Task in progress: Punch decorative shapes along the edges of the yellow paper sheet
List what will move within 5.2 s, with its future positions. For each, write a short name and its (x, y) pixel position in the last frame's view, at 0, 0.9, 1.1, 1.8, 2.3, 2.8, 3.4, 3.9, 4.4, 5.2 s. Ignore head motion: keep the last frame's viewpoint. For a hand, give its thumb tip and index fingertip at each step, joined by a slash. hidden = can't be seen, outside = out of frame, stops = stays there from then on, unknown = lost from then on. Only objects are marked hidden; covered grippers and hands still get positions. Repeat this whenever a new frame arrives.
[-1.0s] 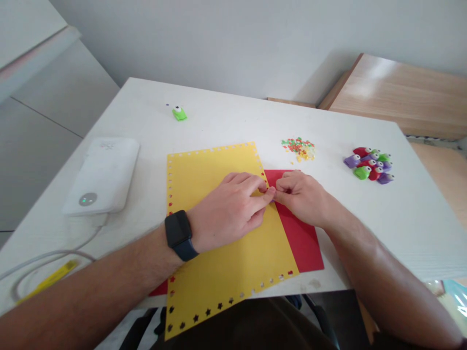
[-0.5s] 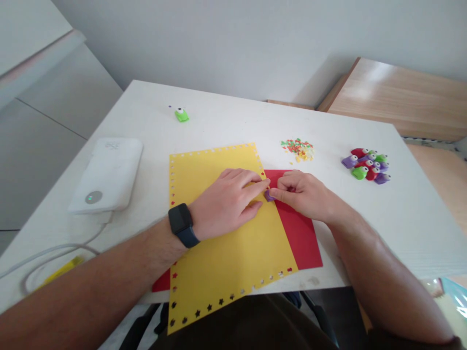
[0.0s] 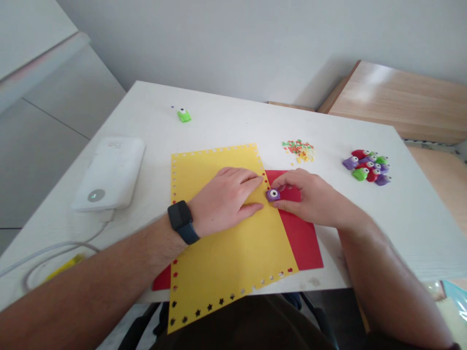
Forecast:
purple craft punch: (273, 195) (282, 182) (286, 179) stops
left hand: (261, 205)/(262, 182) (262, 205)/(262, 183) (260, 204)/(260, 179) (257, 203)/(258, 174) (258, 209)/(256, 172) (254, 206)/(255, 171) stops
right hand: (276, 201)/(274, 194) (286, 187)/(284, 182) (287, 183)/(287, 180) (274, 195)/(269, 191) (273, 197)/(269, 193) (274, 196)/(269, 196) (276, 197)/(273, 199) (275, 196)/(272, 197) (274, 195)/(271, 197) (278, 198)/(271, 200)

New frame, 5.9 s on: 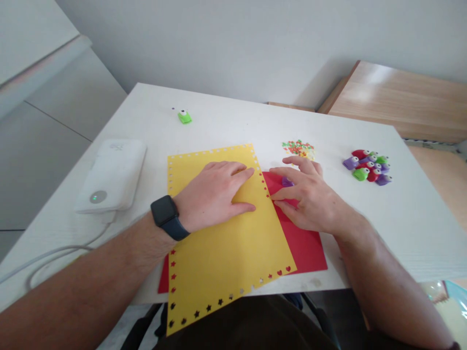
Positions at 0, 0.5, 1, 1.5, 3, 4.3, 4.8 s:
right hand: (281, 200)/(273, 203) (281, 201)/(274, 204) (279, 200)/(275, 202) (277, 200)/(271, 199) (275, 196)/(270, 198) (276, 191)/(274, 195) (275, 189)/(275, 193)

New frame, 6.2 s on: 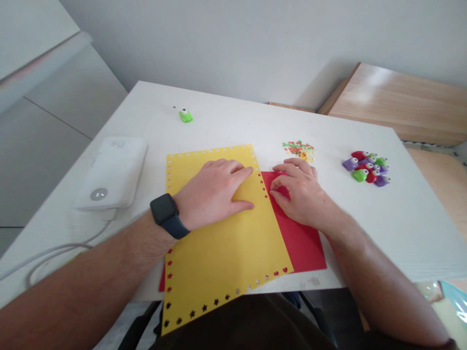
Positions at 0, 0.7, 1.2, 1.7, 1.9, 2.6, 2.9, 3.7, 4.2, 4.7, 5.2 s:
purple craft punch: (288, 181) (288, 181) (288, 181) (288, 181) (288, 181) (288, 181) (288, 181) (286, 188) (316, 155) (346, 161) hidden
tiny yellow paper cutout: (271, 192) (272, 192) (270, 192) (271, 190) (290, 167) (309, 150) hidden hidden hidden hidden hidden
left hand: (252, 204)/(252, 172) (252, 203)/(252, 172) (253, 203)/(252, 172) (252, 203)/(253, 173) (253, 203)/(253, 174) (252, 202)/(252, 174) (251, 195)/(249, 168) (246, 190)/(239, 157) (247, 199)/(243, 162) (247, 196)/(244, 163) (225, 147)/(210, 123)
right hand: (274, 191)/(274, 193) (277, 185)/(277, 189) (273, 190)/(273, 194) (274, 188)/(274, 193) (294, 167)/(291, 170) (311, 152)/(309, 154) (284, 179)/(287, 172) (287, 191)/(280, 186) (314, 162)/(313, 157) (339, 161)/(348, 157) (326, 153)/(333, 149)

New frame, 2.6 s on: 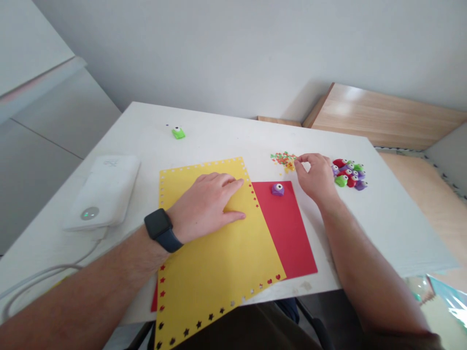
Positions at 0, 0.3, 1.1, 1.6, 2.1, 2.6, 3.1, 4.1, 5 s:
purple craft punch: (277, 190) (277, 190) (276, 197) (300, 165) (329, 169) hidden hidden (328, 172) (328, 172)
green craft punch: (178, 132) (178, 132) (178, 132) (178, 132) (178, 132) (178, 132) (177, 130) (261, 203) (266, 193)
left hand: (244, 213)/(243, 186) (243, 206)/(240, 180) (238, 201)/(230, 170) (239, 210)/(235, 174) (239, 207)/(236, 175) (217, 161)/(202, 140) (202, 146)/(190, 138) (252, 207)/(257, 192) (195, 133)/(176, 127)
right hand: (296, 162)/(295, 164) (273, 188)/(276, 182) (277, 199)/(271, 195) (300, 172)/(299, 166) (323, 169)/(331, 165) (310, 162)/(317, 159) (305, 162)/(310, 158) (262, 208)/(251, 195) (265, 197)/(261, 190)

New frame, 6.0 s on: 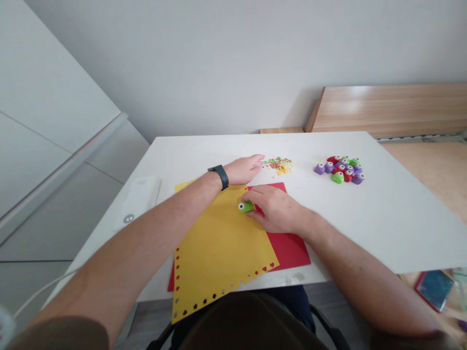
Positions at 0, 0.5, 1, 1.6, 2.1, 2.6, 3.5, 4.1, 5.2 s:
green craft punch: (246, 207) (251, 201) (270, 177) (260, 176) (266, 170) (256, 185) (252, 202) stops
left hand: (258, 168)/(263, 159) (245, 169)/(249, 158) (225, 185)/(227, 172) (226, 193)/(228, 181) (229, 198)/(231, 185) (240, 218)/(237, 188) (240, 217)/(235, 187) (241, 216)/(236, 189) (229, 197)/(232, 194)
right hand: (250, 211)/(242, 207) (255, 206)/(249, 202) (273, 182)/(271, 175) (264, 182)/(264, 172) (270, 176)/(274, 167) (266, 190)/(264, 184) (266, 207)/(260, 203) (266, 208)/(261, 204) (263, 203)/(259, 200)

